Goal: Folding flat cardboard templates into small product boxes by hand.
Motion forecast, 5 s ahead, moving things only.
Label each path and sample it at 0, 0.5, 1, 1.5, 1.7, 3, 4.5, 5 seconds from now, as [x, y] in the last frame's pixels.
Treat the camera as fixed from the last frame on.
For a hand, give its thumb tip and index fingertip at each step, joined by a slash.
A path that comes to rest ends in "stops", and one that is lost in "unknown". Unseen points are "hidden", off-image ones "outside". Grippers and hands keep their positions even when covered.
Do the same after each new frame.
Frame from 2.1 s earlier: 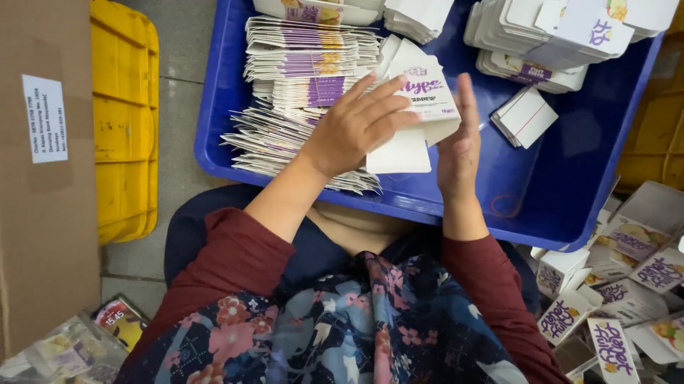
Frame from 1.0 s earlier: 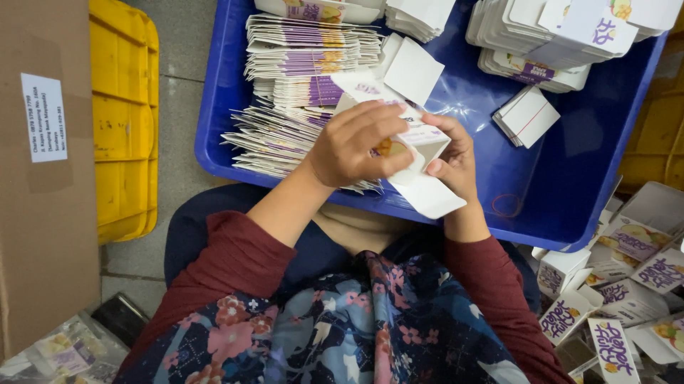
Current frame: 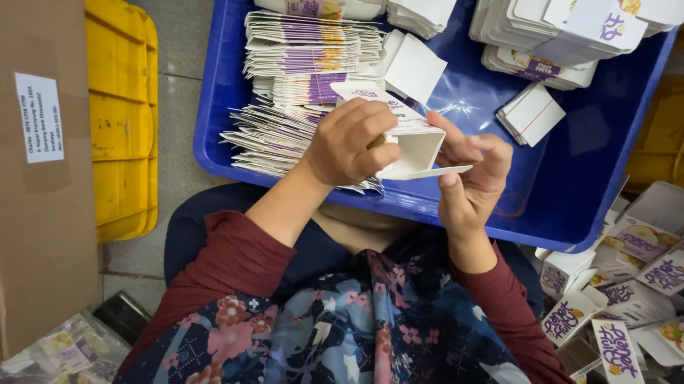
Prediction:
white and purple mango apple carton: [401, 133] [398, 131] [396, 123] [401, 127] [405, 132] [396, 136] [406, 147] [414, 148]
left hand: [394, 138]/[401, 145] [395, 143]/[399, 147] [394, 150]/[403, 156] [398, 155]/[406, 157] [399, 161]/[402, 163] [417, 172]/[429, 187] [417, 174]/[423, 190] [425, 212]/[427, 195]
right hand: [450, 178]/[474, 145] [437, 185]/[442, 128] [439, 175]/[419, 167] [443, 190]/[497, 154] [438, 192]/[460, 144] [431, 178]/[438, 173] [434, 196]/[429, 171] [448, 169]/[419, 139]

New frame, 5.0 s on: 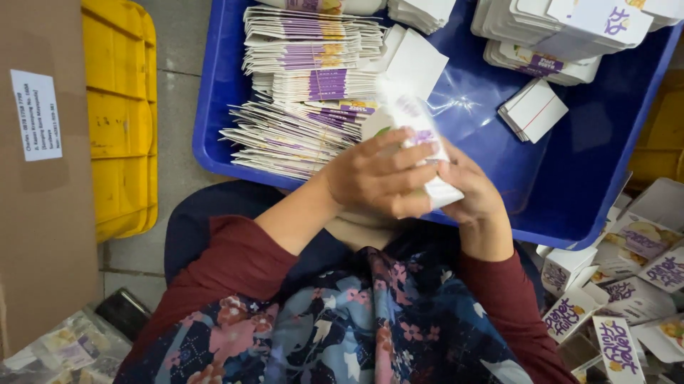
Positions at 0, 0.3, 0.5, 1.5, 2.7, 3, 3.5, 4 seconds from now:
white and purple mango apple carton: [415, 144] [469, 122] [416, 112] [347, 61] [379, 104] [393, 123] [382, 119] [377, 112]
white cardboard insert: [418, 62] [418, 62] [418, 62] [433, 67] [458, 88] [446, 114] [435, 146] [432, 143]
left hand: [426, 209]/[428, 192] [388, 160]/[417, 69] [398, 139]/[403, 88] [365, 90]/[340, 22] [375, 111]/[382, 95] [388, 133]/[399, 113] [364, 124]/[384, 113] [358, 111]/[380, 105]
right hand: [450, 166]/[420, 135] [467, 162]/[462, 124] [417, 155]/[426, 126] [453, 86]/[470, 53] [457, 103]/[464, 107] [432, 127]/[444, 110] [430, 122]/[437, 118] [394, 179]/[427, 92]

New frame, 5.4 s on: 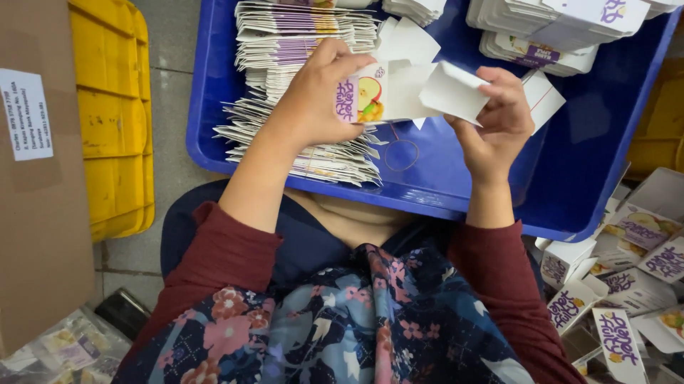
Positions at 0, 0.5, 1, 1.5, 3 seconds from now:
white and purple mango apple carton: [366, 94] [366, 97] [379, 95] [388, 107] [400, 127]
white cardboard insert: [454, 93] [425, 113] [439, 120] hidden hidden
left hand: [359, 128]/[371, 63] [364, 99]/[359, 55] [380, 133]/[363, 63] [390, 149]/[377, 80] [398, 162]/[388, 99]
right hand: [443, 115]/[481, 90] [419, 140]/[436, 90] [421, 144]/[442, 107] [417, 143]/[441, 112] [418, 140]/[456, 147]

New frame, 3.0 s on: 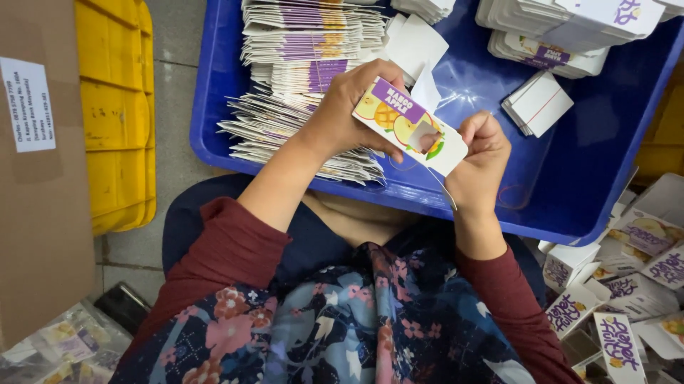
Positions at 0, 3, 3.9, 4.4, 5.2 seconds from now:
white and purple mango apple carton: hidden hidden [442, 76] [404, 97] [422, 105]
left hand: [405, 161]/[398, 96] [355, 86]/[354, 85] [386, 91]/[383, 43] [384, 103]/[405, 85] [411, 121]/[390, 52]
right hand: [427, 139]/[465, 147] outside [452, 120]/[454, 96] [460, 127]/[458, 86] [439, 130]/[477, 71]

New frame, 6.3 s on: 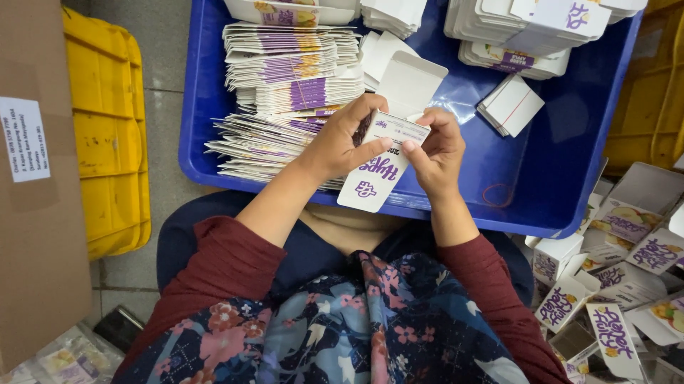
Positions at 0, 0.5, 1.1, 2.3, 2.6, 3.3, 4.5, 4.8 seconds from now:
white and purple mango apple carton: [387, 144] [389, 141] [378, 162] [377, 160] [378, 160] [378, 161] stops
left hand: [391, 146]/[389, 113] [391, 140]/[392, 93] [385, 157]/[395, 128] [389, 150]/[402, 103] [391, 152]/[405, 105] [388, 152]/[411, 106] [389, 144]/[399, 119] [396, 146]/[403, 113]
right hand: [405, 143]/[423, 123] [406, 142]/[426, 119] [424, 150]/[428, 116] [419, 141]/[409, 122] [431, 135]/[418, 123] [416, 137]/[411, 121] [388, 156]/[413, 137] [393, 150]/[414, 132]

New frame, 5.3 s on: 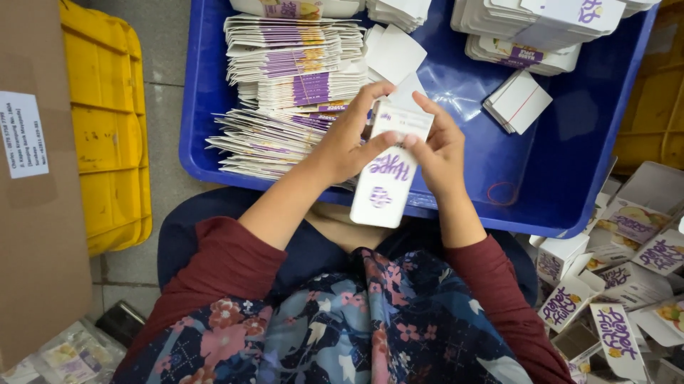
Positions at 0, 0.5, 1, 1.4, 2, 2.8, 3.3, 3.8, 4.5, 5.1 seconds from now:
white and purple mango apple carton: [392, 158] [412, 162] [339, 51] [353, 60] [387, 117] [385, 121] [372, 106] [358, 105] [363, 114] [371, 118]
white cardboard insert: [408, 90] [408, 90] [396, 103] [391, 110] [425, 123] [422, 136] [444, 109] [401, 142] [396, 137] hidden
left hand: [399, 140]/[394, 89] [388, 169]/[417, 126] [355, 86]/[331, 38] [363, 95]/[340, 53] [374, 112]/[383, 123] [368, 118]/[384, 117] [371, 124]/[351, 84] [371, 125]/[339, 40] [355, 104]/[352, 67] [365, 109]/[365, 79]
right hand: [405, 136]/[422, 95] [427, 121]/[412, 135] [402, 125]/[415, 90] [402, 112]/[414, 97] [435, 132]/[446, 132] [400, 126]/[410, 105] [438, 125]/[458, 98] [400, 151]/[395, 128] [407, 144]/[395, 125] [403, 141]/[400, 127]

